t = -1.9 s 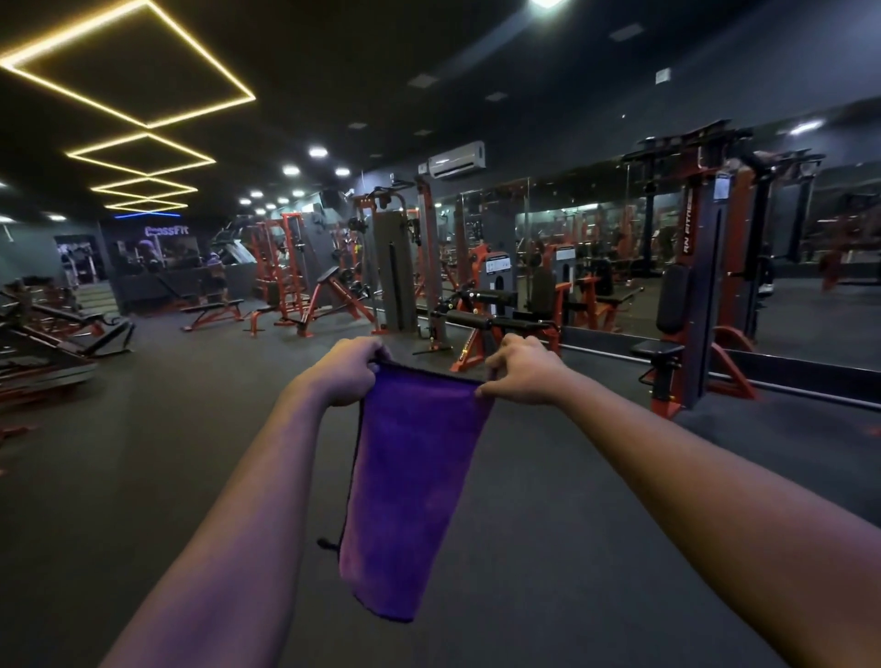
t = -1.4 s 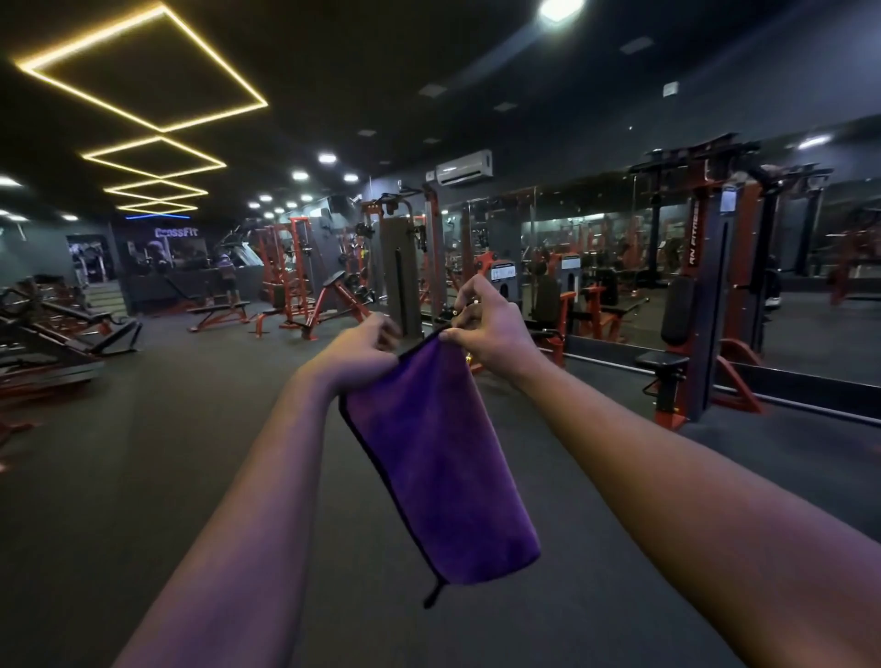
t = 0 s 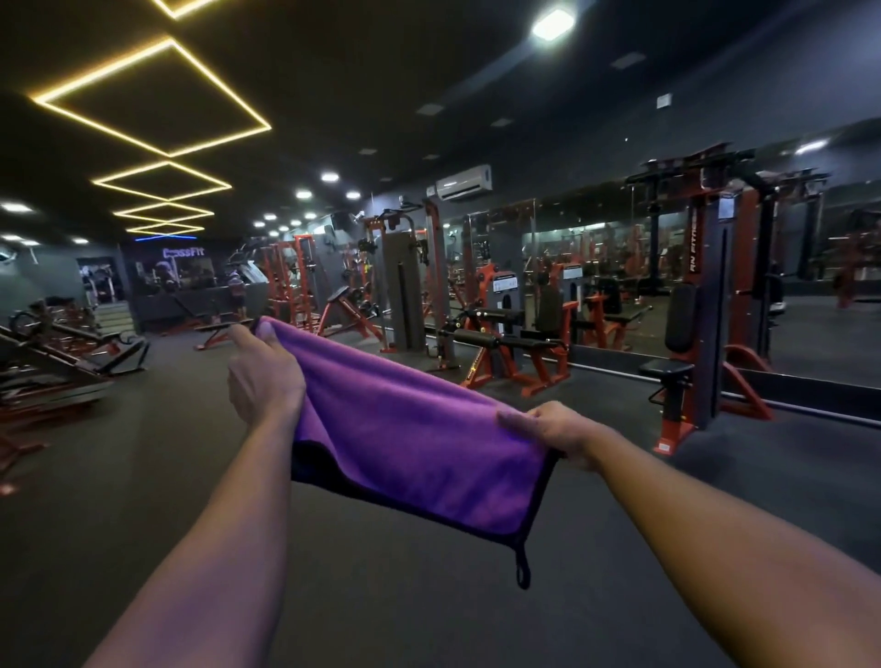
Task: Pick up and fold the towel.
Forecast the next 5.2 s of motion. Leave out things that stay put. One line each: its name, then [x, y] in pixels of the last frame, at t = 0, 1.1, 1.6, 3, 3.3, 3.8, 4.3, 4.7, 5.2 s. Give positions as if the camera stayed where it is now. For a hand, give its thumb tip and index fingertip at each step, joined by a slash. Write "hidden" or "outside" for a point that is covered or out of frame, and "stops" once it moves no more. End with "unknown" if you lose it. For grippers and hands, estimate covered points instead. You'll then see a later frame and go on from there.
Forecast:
pink and grey towel: [410, 438] [441, 424] [440, 416] [454, 470] [449, 464] [377, 471] [376, 426] [384, 376] [364, 350]
left hand: [258, 323]/[248, 340] [280, 367]/[280, 369] [255, 363]/[248, 365] [410, 426]/[412, 396] [393, 441]/[387, 436] [383, 411]/[369, 392] [356, 388]/[352, 391] [365, 360]/[357, 361] [349, 331]/[345, 335]
right hand: [494, 413]/[511, 441] [603, 376]/[584, 378] [588, 360]/[589, 357] [460, 399]/[447, 385] [499, 390]/[489, 380] [391, 416]/[382, 414] [388, 383]/[386, 390] [398, 343]/[392, 348] [378, 328]/[374, 330]

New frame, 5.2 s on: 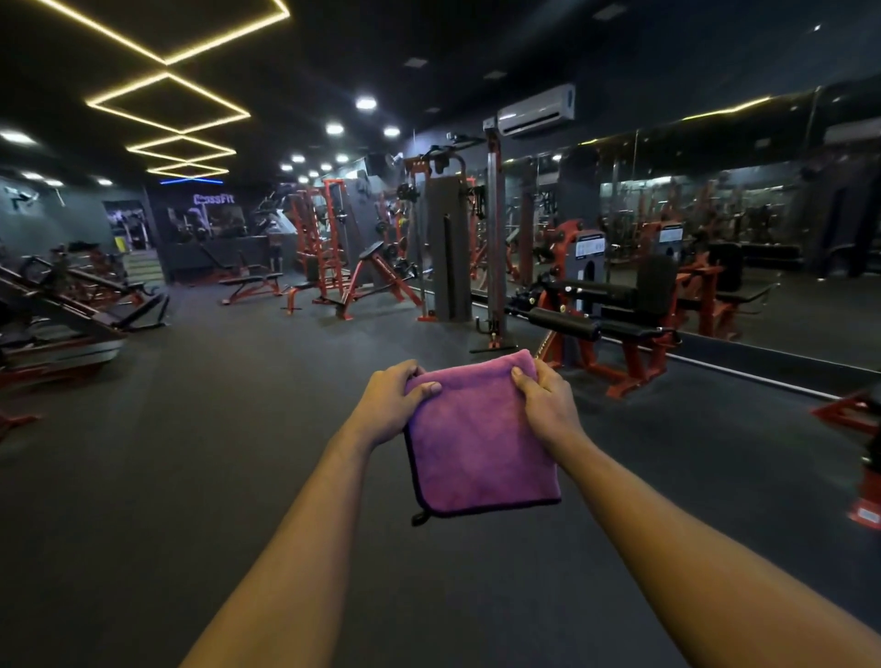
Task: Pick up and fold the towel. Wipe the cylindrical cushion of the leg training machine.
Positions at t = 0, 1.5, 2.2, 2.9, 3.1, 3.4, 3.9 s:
pink and grey towel: [482, 439] [477, 289] [502, 284] [531, 300] [537, 301] [543, 308] [542, 310]
left hand: [440, 382]/[427, 390] [467, 273]/[465, 275] [496, 273]/[494, 275] [528, 294]/[526, 294] [536, 294]/[535, 294] [544, 304]/[546, 304] [545, 305]/[544, 308]
right hand: [517, 373]/[505, 379] [492, 277]/[490, 277] [515, 275]/[513, 275] [543, 297]/[543, 298] [549, 297]/[552, 298] [563, 310]/[567, 309] [570, 314]/[578, 315]

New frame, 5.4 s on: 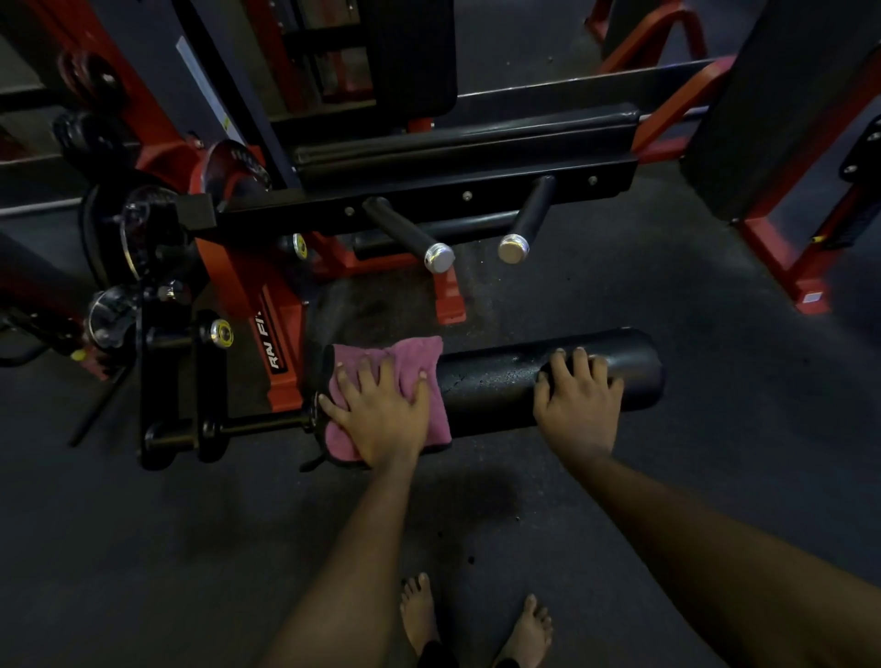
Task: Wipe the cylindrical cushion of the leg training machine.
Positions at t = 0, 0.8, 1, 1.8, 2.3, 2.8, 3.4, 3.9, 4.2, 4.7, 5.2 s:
pink and grey towel: [385, 399] [426, 393] [410, 391] [461, 390] [462, 387] [499, 381] [543, 373] [555, 377] [608, 369] [533, 378] [490, 386]
left hand: [418, 379]/[384, 364] [458, 373]/[426, 357] [428, 373]/[402, 359] [477, 344]/[459, 347] [359, 387]/[364, 366] [359, 385]/[361, 368] [359, 384]/[361, 366] [359, 385]/[361, 368] [358, 388]/[358, 370] [355, 386]/[360, 363] [310, 392]/[325, 373]
right hand: [545, 379]/[560, 363] [549, 375]/[562, 359] [549, 375]/[563, 358] [570, 376]/[569, 353] [403, 377]/[430, 353] [459, 372]/[473, 350] [513, 365]/[525, 335] [510, 366]/[533, 334] [581, 373]/[595, 332] [490, 379]/[501, 340] [440, 374]/[457, 345]

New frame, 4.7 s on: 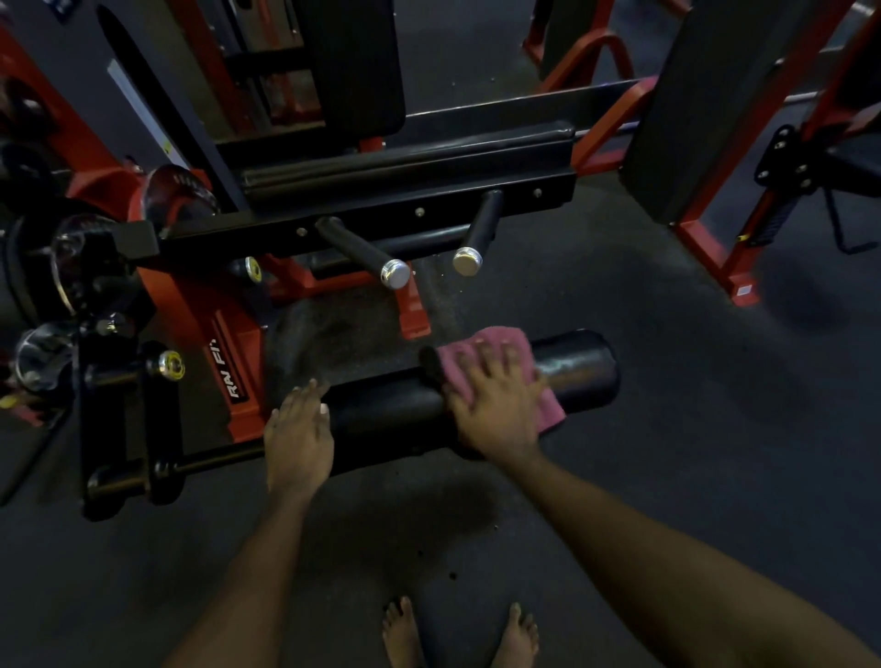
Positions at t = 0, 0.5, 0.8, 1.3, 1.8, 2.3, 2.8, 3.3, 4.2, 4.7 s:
pink and grey towel: [496, 386] [454, 397] [340, 425] [471, 393] [412, 407] [459, 395] [584, 368] [460, 379] [474, 400] [535, 388]
left hand: [318, 408]/[322, 385] [270, 419]/[285, 398] [252, 428]/[258, 408] [271, 412]/[278, 397] [293, 396]/[300, 393] [294, 402]/[299, 398] [292, 393]/[294, 380] [421, 355]/[420, 352] [417, 349]/[424, 334] [362, 386]/[360, 375]
right hand: [454, 390]/[462, 350] [404, 389]/[420, 359] [288, 438]/[300, 401] [437, 392]/[451, 360] [350, 395]/[376, 371] [414, 381]/[431, 361] [549, 347]/[560, 328] [497, 332]/[488, 326] [506, 343]/[520, 327] [493, 357]/[503, 344]

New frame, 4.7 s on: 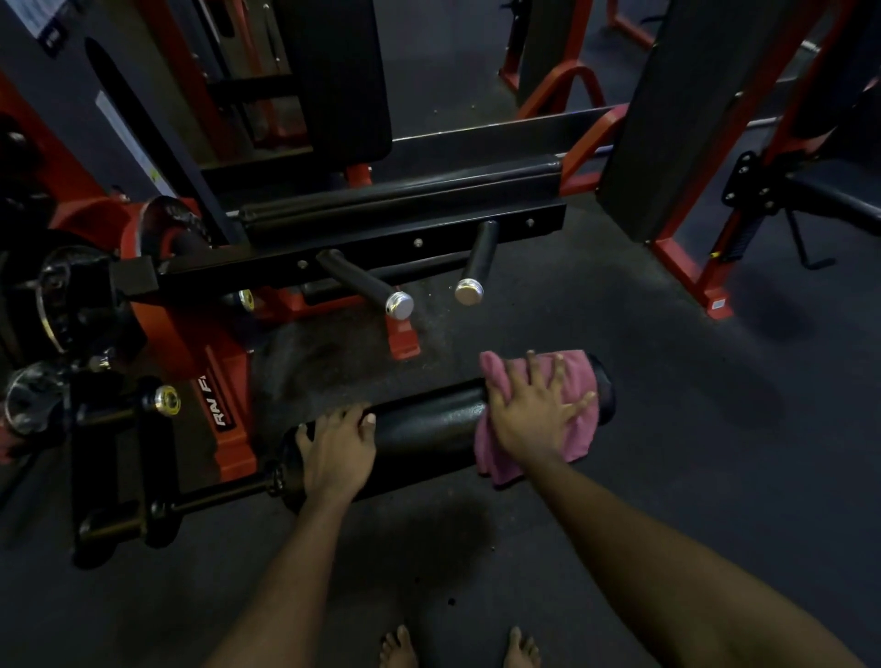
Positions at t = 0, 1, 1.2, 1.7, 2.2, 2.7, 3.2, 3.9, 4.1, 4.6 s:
pink and grey towel: [537, 412] [565, 401] [529, 413] [520, 413] [503, 417] [497, 426] [487, 433] [490, 431] [446, 440] [389, 451]
left hand: [366, 415]/[363, 404] [336, 469]/[326, 446] [319, 451]/[316, 444] [305, 440]/[294, 428] [305, 448]/[294, 432] [303, 453]/[293, 435] [301, 456]/[291, 434] [284, 461]/[287, 433] [285, 460]/[288, 432] [271, 455]/[286, 433]
right hand: [495, 383]/[503, 369] [535, 364]/[550, 357] [475, 386]/[485, 373] [462, 385]/[472, 379] [450, 393]/[459, 386] [443, 406]/[452, 387] [434, 416]/[443, 391] [453, 406]/[462, 381] [392, 423]/[405, 398] [327, 430]/[345, 416]

